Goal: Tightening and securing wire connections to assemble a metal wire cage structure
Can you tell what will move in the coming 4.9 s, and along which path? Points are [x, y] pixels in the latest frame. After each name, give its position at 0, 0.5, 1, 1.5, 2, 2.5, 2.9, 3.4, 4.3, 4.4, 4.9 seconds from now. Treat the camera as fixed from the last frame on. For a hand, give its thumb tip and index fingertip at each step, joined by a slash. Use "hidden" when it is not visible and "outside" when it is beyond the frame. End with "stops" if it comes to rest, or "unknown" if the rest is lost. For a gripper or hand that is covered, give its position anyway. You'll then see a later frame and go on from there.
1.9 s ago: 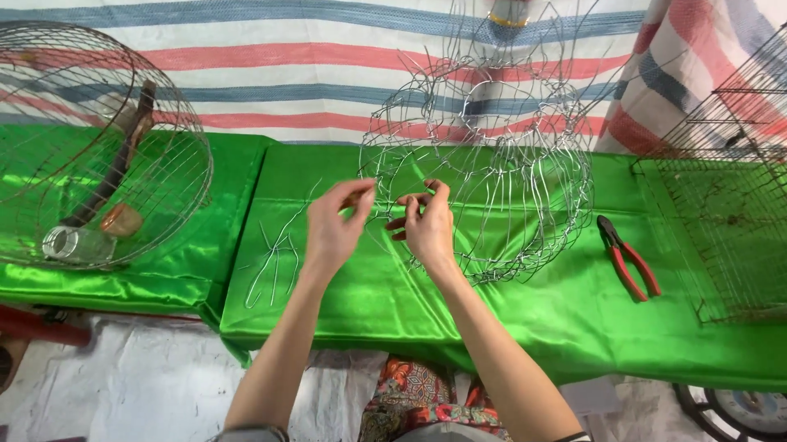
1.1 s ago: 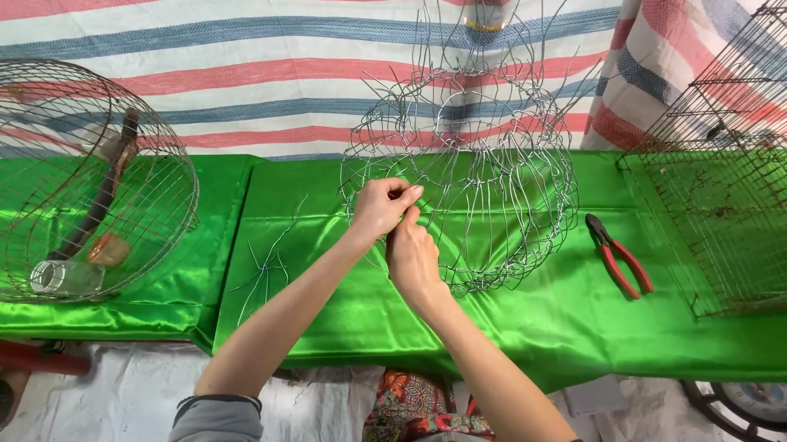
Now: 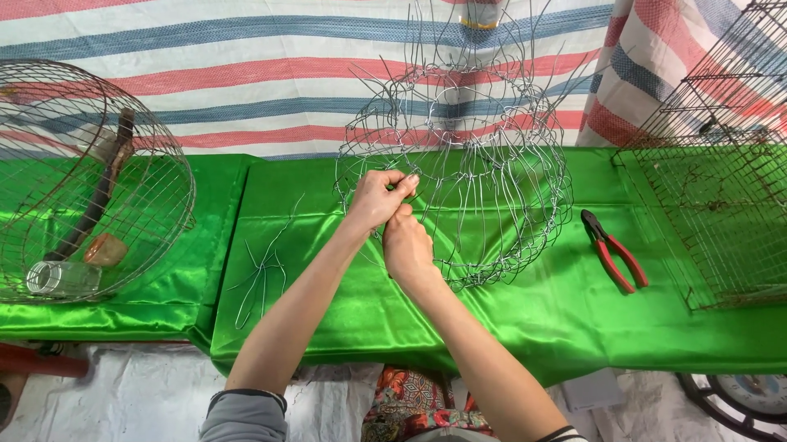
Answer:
left hand: [416, 181]/[416, 196] [400, 199]/[409, 189] [391, 201]/[403, 193] [363, 246]/[364, 251] [377, 229]/[387, 247] [388, 233]/[393, 253] [388, 238]/[385, 247] [391, 240]/[400, 213] [397, 223]/[411, 207] stops
right hand: [399, 230]/[400, 222] [399, 231]/[403, 223] [388, 224]/[386, 230] [391, 228]/[387, 233] [387, 227]/[382, 231] [394, 228]/[385, 231] [409, 242]/[403, 221] [417, 201]/[425, 198] [416, 197]/[421, 192] [420, 196]/[425, 193] [413, 199]/[425, 200]

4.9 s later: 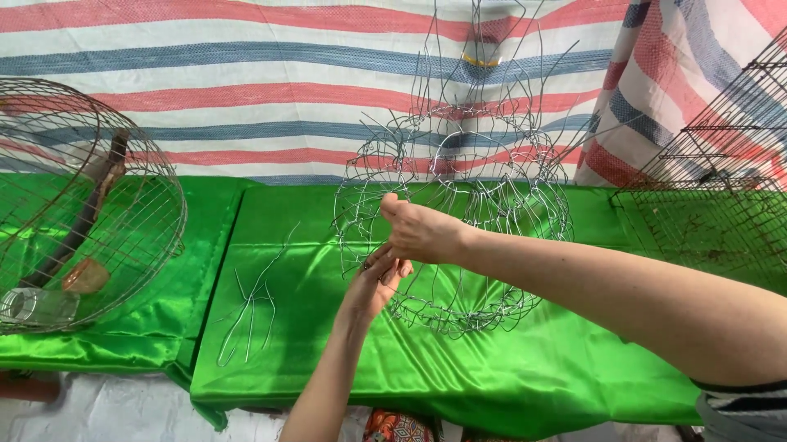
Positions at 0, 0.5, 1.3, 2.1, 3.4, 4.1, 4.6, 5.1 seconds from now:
unfinished silver wire cage: [455, 219] [452, 215] [452, 217] [455, 215] [450, 217] [441, 219] [442, 219] [438, 214]
left hand: [392, 254]/[406, 238] [392, 250]/[404, 233] [382, 268]/[382, 256] [381, 264]/[385, 258] [378, 281]/[393, 290] [378, 287]/[393, 300] [369, 285]/[388, 290] [369, 286]/[381, 293]
right hand: [412, 233]/[423, 234] [412, 238]/[431, 235] [398, 270]/[398, 259] [392, 267]/[405, 263] [387, 270]/[393, 268] [388, 270]/[392, 264] [382, 267]/[386, 266] [476, 301]/[465, 298]

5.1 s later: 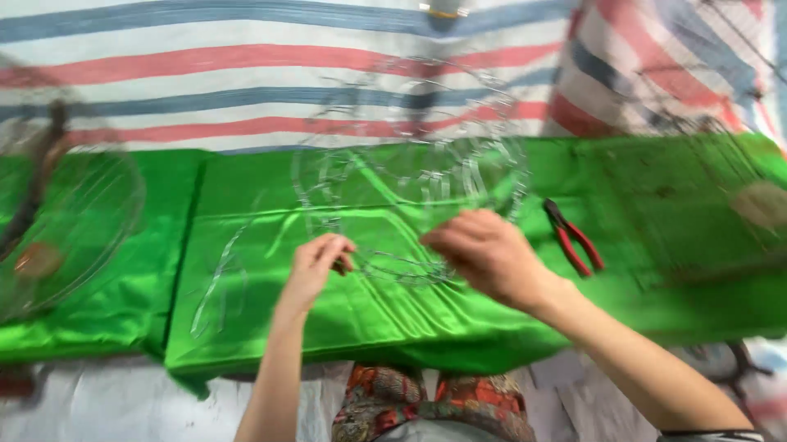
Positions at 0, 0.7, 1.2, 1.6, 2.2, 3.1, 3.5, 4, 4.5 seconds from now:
unfinished silver wire cage: [413, 172] [441, 174] stops
red-handled pliers: [571, 236] [574, 253] [576, 249] [592, 304] [392, 284] [380, 278] [375, 280] [375, 283] [369, 284]
left hand: [341, 240]/[352, 247] [357, 229]/[359, 233] [360, 228]/[363, 233] [361, 237]/[366, 242] [356, 241]/[358, 244] [339, 220]/[347, 221] [364, 221]/[365, 222] stops
right hand: [439, 249]/[429, 246] [563, 267]/[588, 257] [569, 265]/[591, 255] [595, 325]/[581, 318] [383, 301]/[392, 308] [378, 305]/[387, 303] [372, 312]/[378, 305] [374, 303]/[378, 295] [371, 303]/[380, 280]

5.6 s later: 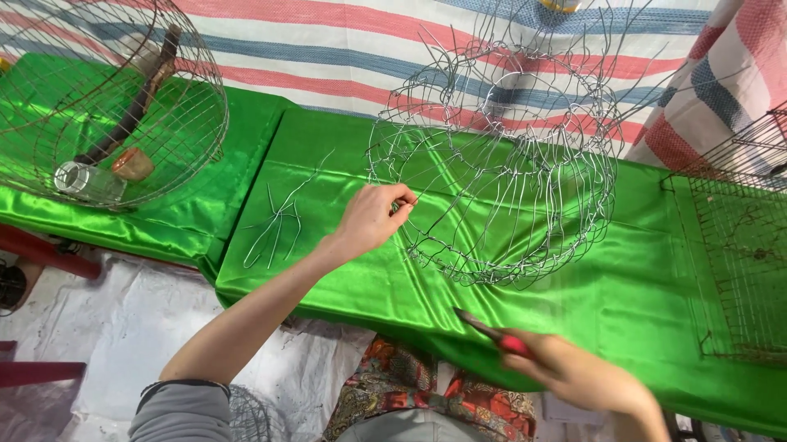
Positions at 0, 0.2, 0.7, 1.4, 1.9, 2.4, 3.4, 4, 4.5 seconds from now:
red-handled pliers: [504, 340] [615, 325] [633, 255] stops
left hand: [410, 208]/[415, 204] [409, 206]/[415, 205] [382, 207]/[385, 199] [399, 222]/[407, 216] [400, 217]/[402, 209] [397, 214]/[403, 211] [398, 210]/[403, 211] [395, 215]/[410, 219] [398, 204]/[408, 198]
right hand: [507, 363]/[495, 360] [610, 341]/[609, 328] [620, 261]/[648, 247] [646, 245]/[657, 225] [405, 225]/[415, 207] [402, 213]/[399, 219] [416, 229]/[416, 204] [411, 232]/[414, 208] [399, 228]/[415, 225]

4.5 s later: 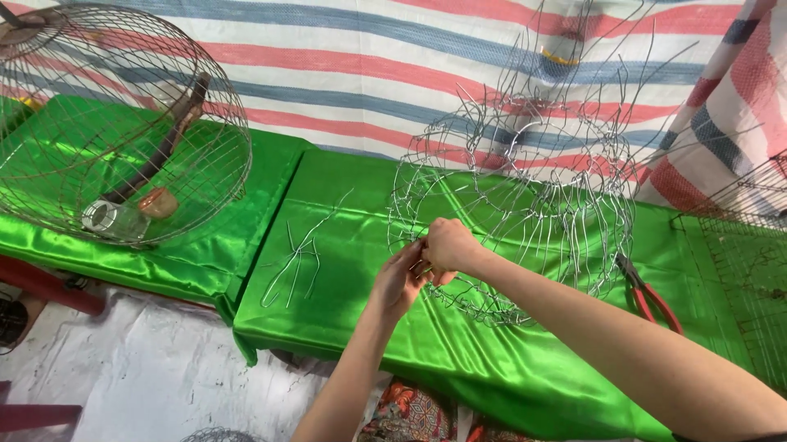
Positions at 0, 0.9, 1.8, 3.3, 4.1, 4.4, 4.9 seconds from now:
left hand: [420, 247]/[429, 240] [422, 243]/[425, 241] [419, 247]/[422, 242] [422, 241]/[431, 237] [425, 263]/[429, 256] [404, 266]/[412, 253] [418, 262]/[425, 251]
right hand: [421, 270]/[436, 267] [424, 268]/[432, 269] [430, 275]/[432, 273] [421, 269]/[427, 264] [675, 314]/[672, 305] [674, 307]/[678, 299] [658, 318]/[665, 316]

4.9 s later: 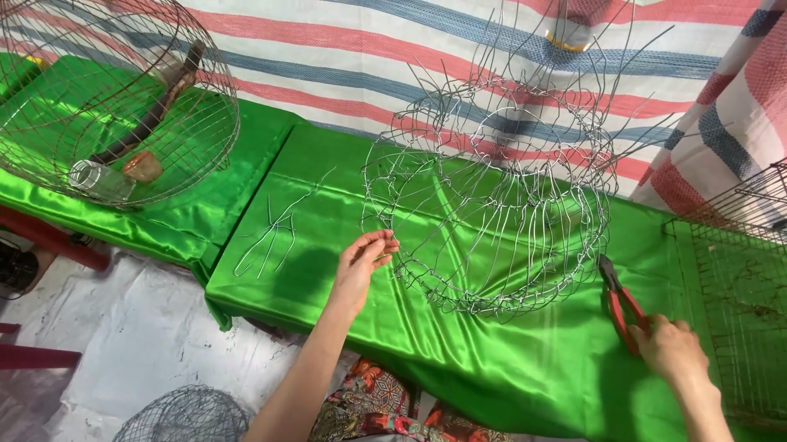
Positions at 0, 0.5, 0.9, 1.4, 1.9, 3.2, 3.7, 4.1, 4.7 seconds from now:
unfinished silver wire cage: [489, 196] [491, 195] [492, 199] [493, 197] [487, 201] [483, 202] [481, 205] [463, 214] [458, 216]
left hand: [383, 245]/[393, 235] [391, 246]/[396, 240] [392, 237]/[400, 234] [393, 243]/[399, 229] [387, 233]/[398, 227] [387, 119]/[391, 131] [374, 118]/[375, 135] [357, 147]/[355, 161] [356, 200]/[356, 151]
right hand: [633, 324]/[643, 322] [642, 328]/[645, 324] [643, 327]/[648, 324] [647, 327]/[656, 320] [608, 229]/[627, 206] [631, 208]/[609, 206] [652, 182]/[604, 183] [614, 175]/[578, 181] [575, 207]/[577, 197]

